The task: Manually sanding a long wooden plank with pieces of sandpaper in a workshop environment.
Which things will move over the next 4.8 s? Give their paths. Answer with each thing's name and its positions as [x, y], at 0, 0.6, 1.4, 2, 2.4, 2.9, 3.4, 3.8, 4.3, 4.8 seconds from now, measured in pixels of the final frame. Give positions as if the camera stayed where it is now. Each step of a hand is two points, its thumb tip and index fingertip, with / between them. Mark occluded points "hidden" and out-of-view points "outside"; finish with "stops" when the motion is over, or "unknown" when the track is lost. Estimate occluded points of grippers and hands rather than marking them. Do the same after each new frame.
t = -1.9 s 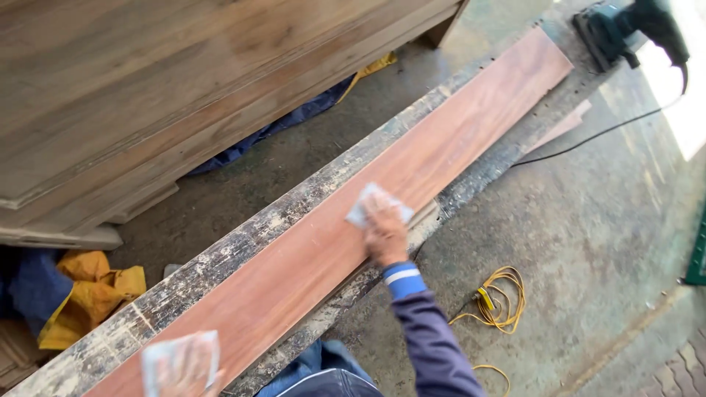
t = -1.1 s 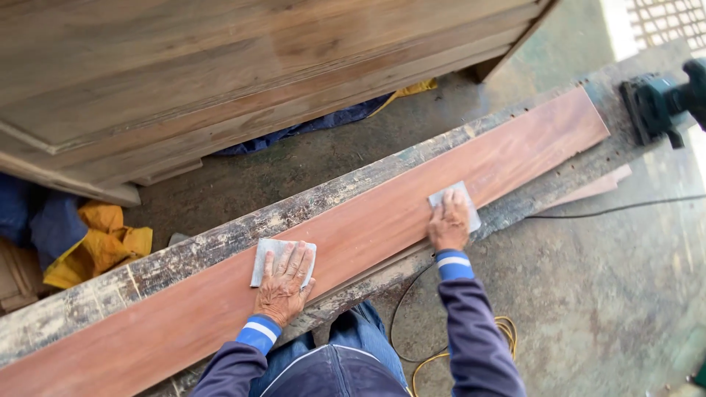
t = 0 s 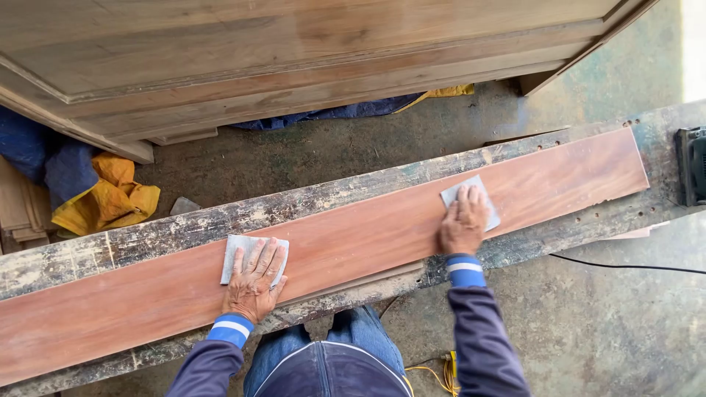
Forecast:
folded gray-white sandpaper piece: [255, 260] [249, 261] [59, 307] outside outside outside outside outside outside outside
folded gray-white sandpaper piece: [470, 205] [483, 226] [313, 249] [146, 271] [248, 257] outside [69, 320] outside outside outside
left hand: [284, 278]/[281, 246] [281, 279]/[277, 246] [108, 281]/[65, 267] outside outside outside outside outside stops
right hand: [443, 204]/[450, 189] [464, 225]/[473, 210] unknown

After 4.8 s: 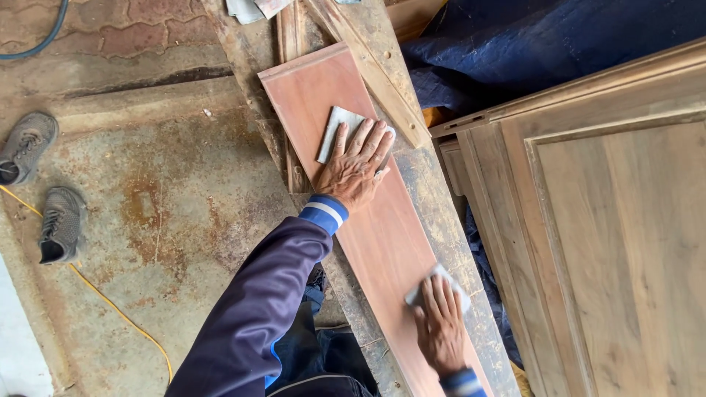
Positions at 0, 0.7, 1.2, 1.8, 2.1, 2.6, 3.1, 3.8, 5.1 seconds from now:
folded gray-white sandpaper piece: [354, 139] [439, 293] [469, 389] [352, 147] [348, 91] [343, 87] [341, 87] [338, 96] [351, 97]
folded gray-white sandpaper piece: [438, 293] outside outside [398, 282] [376, 179] [392, 156] [389, 179] [390, 144] [387, 163]
left hand: [386, 168]/[389, 130] [456, 318]/[474, 291] outside [381, 174]/[385, 140] [373, 121]/[382, 84] [370, 113]/[375, 74] [366, 116]/[374, 78] [363, 125]/[370, 89] [371, 128]/[384, 94]
right hand: [417, 306]/[427, 276] outside outside [369, 294]/[382, 265] [350, 196]/[363, 169] [365, 169]/[378, 146] [359, 191]/[372, 165] [366, 158]/[376, 134] [359, 172]/[376, 149]

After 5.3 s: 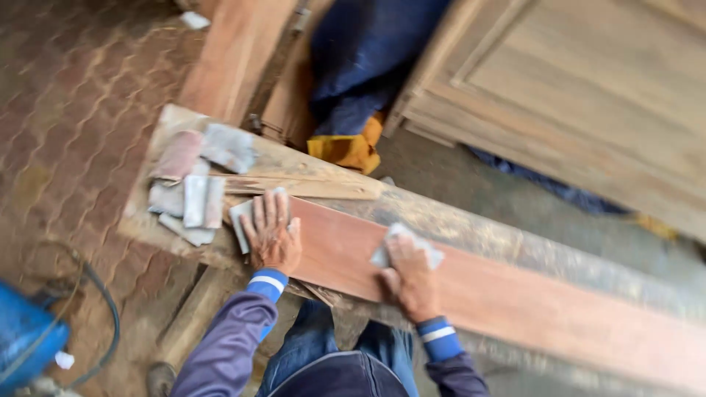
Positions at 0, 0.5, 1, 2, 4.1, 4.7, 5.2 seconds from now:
folded gray-white sandpaper piece: [258, 221] [310, 232] [416, 255] [408, 271] hidden hidden hidden
folded gray-white sandpaper piece: [407, 250] [448, 293] [654, 344] hidden hidden hidden hidden
left hand: [300, 222]/[283, 192] [344, 240]/[332, 210] [439, 276]/[441, 243] [433, 294]/[443, 268] unknown
right hand: [388, 271]/[396, 242] [426, 304]/[449, 277] [621, 320]/[649, 317] unknown

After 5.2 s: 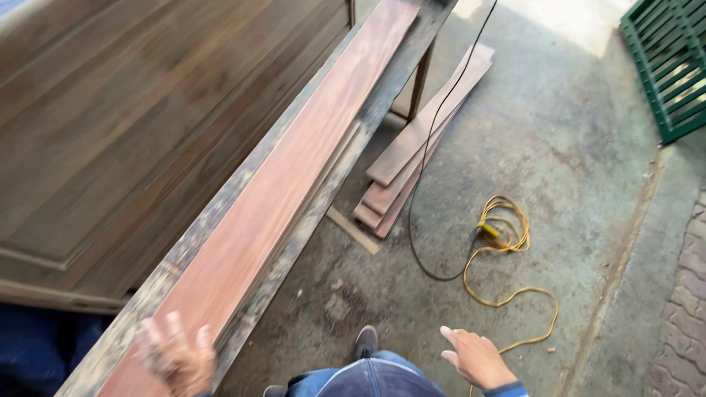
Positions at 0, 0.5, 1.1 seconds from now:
left hand: [207, 331]/[173, 316] [370, 213]/[354, 184] [398, 120]/[373, 100]
right hand: [442, 357]/[441, 331] [476, 293]/[475, 284] [543, 52]/[538, 31]

